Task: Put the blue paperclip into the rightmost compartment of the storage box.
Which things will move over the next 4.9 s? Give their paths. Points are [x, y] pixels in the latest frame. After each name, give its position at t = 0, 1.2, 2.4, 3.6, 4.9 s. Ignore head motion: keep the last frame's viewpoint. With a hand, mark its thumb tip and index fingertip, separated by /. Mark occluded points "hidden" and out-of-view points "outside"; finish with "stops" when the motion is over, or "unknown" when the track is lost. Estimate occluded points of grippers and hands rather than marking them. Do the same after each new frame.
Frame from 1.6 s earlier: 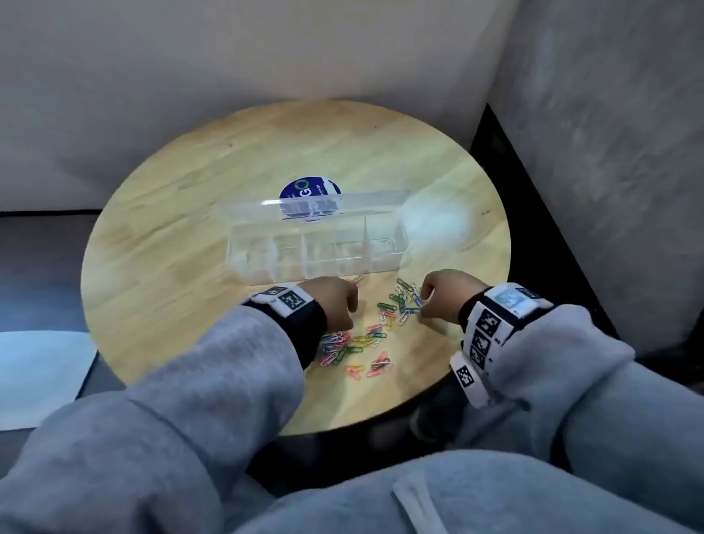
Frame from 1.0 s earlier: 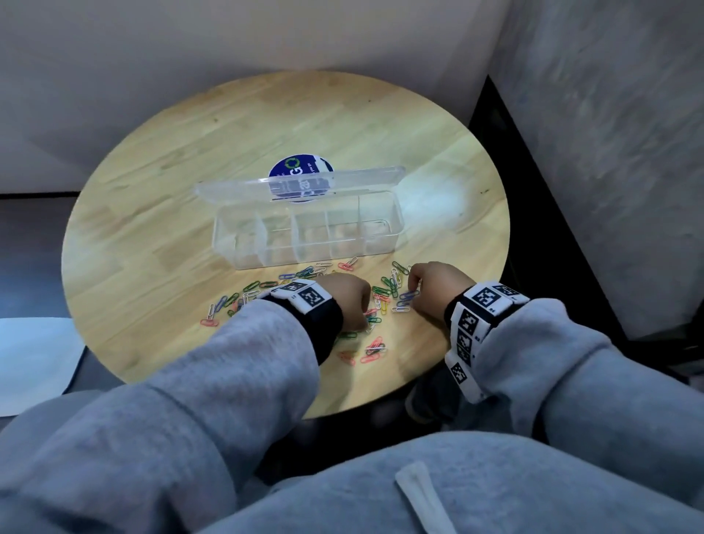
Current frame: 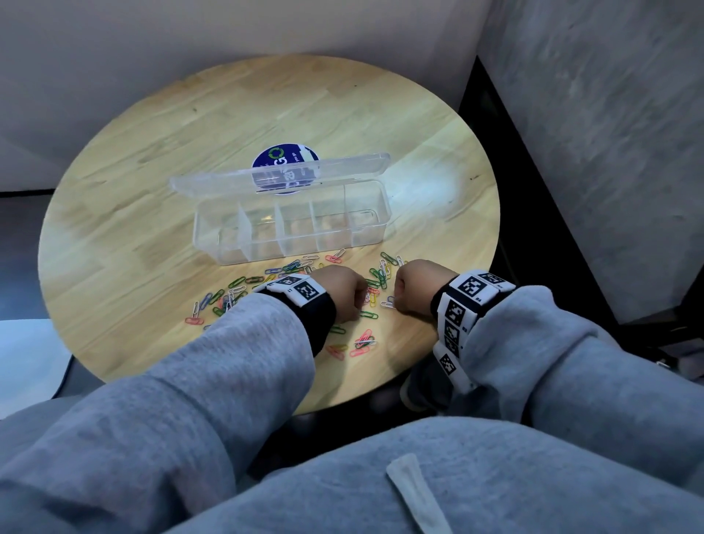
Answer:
left hand: [355, 311]/[359, 307] [307, 257]/[322, 252] [283, 329]/[288, 316] [296, 307]/[290, 308] [304, 332]/[306, 323]
right hand: [393, 296]/[402, 296] [395, 275]/[380, 278] [337, 307]/[336, 303] [336, 311]/[339, 311] [340, 315]/[344, 312]

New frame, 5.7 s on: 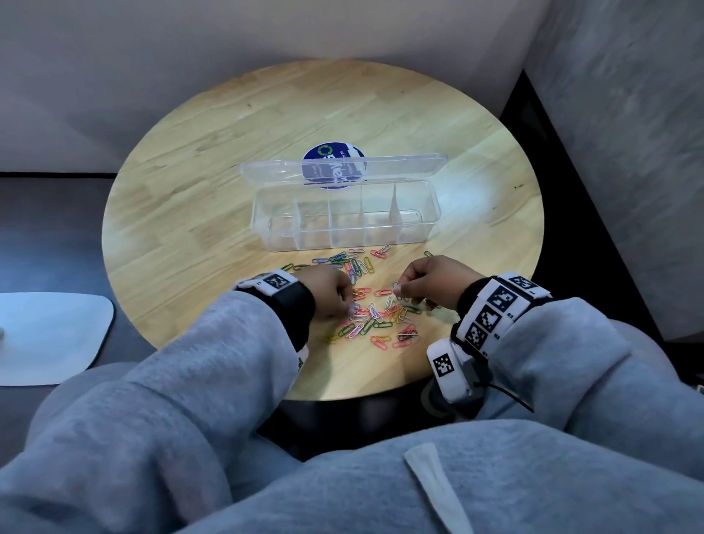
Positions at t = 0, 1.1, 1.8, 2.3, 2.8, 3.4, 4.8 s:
bunch of blue paperclips: hidden [440, 207] [414, 215] stops
bunch of blue paperclips: hidden [389, 217] [399, 216] [407, 215] stops
bunch of white paperclips: hidden hidden hidden hidden hidden [481, 272] [459, 270]
left hand: [353, 307]/[348, 304] [404, 202]/[411, 203] [419, 197]/[423, 198] [399, 284]/[419, 287] [403, 291]/[418, 284] [403, 286]/[406, 285] [396, 306]/[392, 302]
right hand: [395, 292]/[404, 291] [442, 197]/[428, 189] [445, 258]/[441, 255] [443, 305]/[436, 300] [458, 290]/[458, 289] [468, 263]/[467, 262] [444, 261]/[448, 259]

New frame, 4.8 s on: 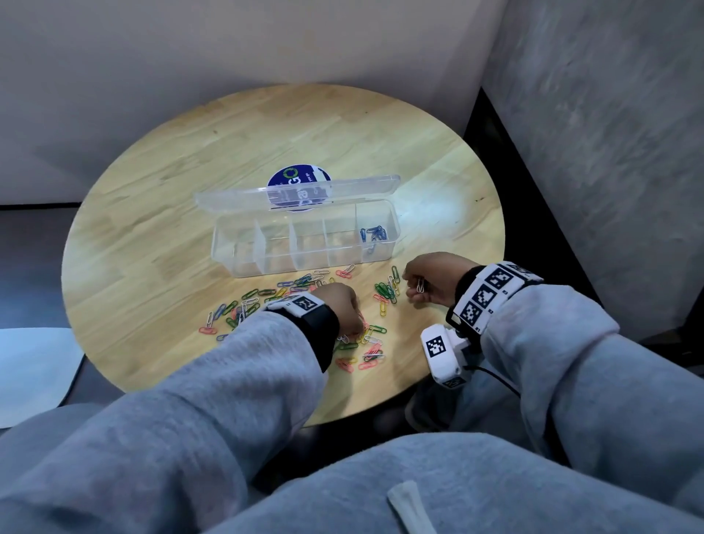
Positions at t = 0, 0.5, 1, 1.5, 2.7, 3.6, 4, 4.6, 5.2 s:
bunch of white paperclips: [420, 286] hidden hidden hidden hidden [406, 316] [401, 325] stops
left hand: [360, 326]/[358, 322] [354, 330]/[349, 320] [355, 324]/[351, 320] [331, 302]/[336, 296] [346, 335]/[339, 328] [342, 313]/[337, 306] [318, 300]/[340, 306] [324, 355]/[330, 341] [330, 347]/[328, 341]
right hand: [406, 278]/[409, 277] [390, 284]/[395, 283] [394, 288]/[392, 285] [390, 298]/[398, 295] [380, 336]/[380, 334] [390, 316]/[396, 308] [397, 319]/[384, 323] [390, 320]/[383, 318] [375, 321]/[388, 327]

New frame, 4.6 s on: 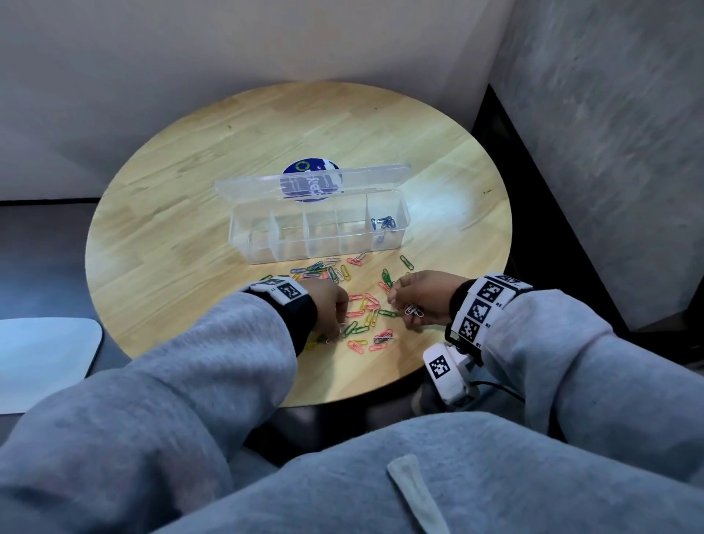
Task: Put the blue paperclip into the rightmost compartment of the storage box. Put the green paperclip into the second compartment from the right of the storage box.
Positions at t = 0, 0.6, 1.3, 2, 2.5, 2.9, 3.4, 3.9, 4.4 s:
bunch of white paperclips: [414, 312] [415, 310] hidden hidden [420, 279] [418, 269] [385, 222] [359, 226] [359, 226]
bunch of white paperclips: hidden hidden hidden [322, 290] [322, 279] [323, 267] [335, 219] [354, 228] [354, 228]
left hand: [336, 337]/[341, 324] [341, 330]/[340, 324] [340, 317]/[340, 313] [334, 279]/[345, 281] [340, 257]/[349, 267] [329, 232]/[345, 252] [331, 178]/[349, 201] [356, 172]/[359, 184] [366, 248]/[377, 243]
right hand: [399, 304]/[393, 302] [385, 305]/[398, 310] [380, 318]/[377, 322] [396, 315]/[396, 317] [403, 269]/[410, 271] [410, 261]/[393, 259] [390, 212]/[371, 208] [381, 205]/[365, 196] [417, 248]/[414, 250]

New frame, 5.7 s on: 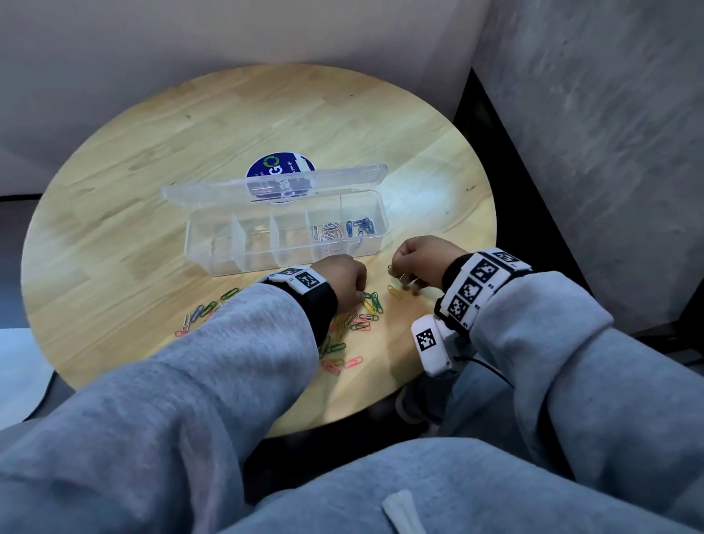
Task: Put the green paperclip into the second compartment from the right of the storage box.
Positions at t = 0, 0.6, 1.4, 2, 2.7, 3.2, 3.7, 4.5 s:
bunch of green paperclips: [394, 271] [410, 274] [389, 299] [386, 304] [383, 310] [382, 314] hidden hidden
bunch of green paperclips: hidden hidden [333, 303] hidden hidden hidden [320, 313] hidden
left hand: [363, 292]/[361, 285] [358, 301]/[359, 296] [339, 290]/[349, 292] [356, 326]/[365, 320] [358, 318]/[358, 310] [363, 319]/[349, 315] [330, 303]/[343, 307] [338, 349]/[324, 341]
right hand: [392, 274]/[395, 271] [397, 265]/[390, 270] [387, 299]/[395, 299] [380, 297]/[388, 298] [392, 310]/[395, 310] [398, 311]/[393, 310] [386, 305]/[381, 313] [367, 316]/[366, 307]

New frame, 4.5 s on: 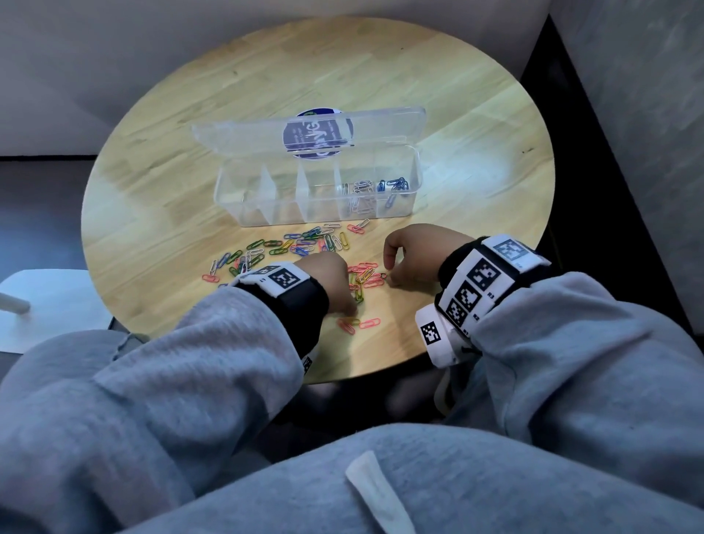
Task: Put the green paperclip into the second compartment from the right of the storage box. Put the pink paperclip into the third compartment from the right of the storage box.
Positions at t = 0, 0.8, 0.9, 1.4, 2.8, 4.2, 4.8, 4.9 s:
bunch of green paperclips: hidden [389, 258] [403, 251] [398, 225] hidden [324, 187] stops
bunch of green paperclips: hidden hidden [322, 251] [307, 228] hidden [316, 188] stops
left hand: [356, 309]/[342, 300] [336, 252]/[337, 255] [327, 239]/[332, 240] [300, 214]/[309, 212] [333, 206]/[343, 205] [360, 273]/[358, 265] [362, 276]/[363, 274] [361, 278]/[362, 275]
right hand: [389, 278]/[389, 269] [391, 258]/[393, 256] [390, 248]/[382, 244] [403, 218]/[378, 209] [396, 194]/[386, 190] [386, 286]/[386, 283] [397, 245]/[397, 236] [398, 243]/[390, 236]

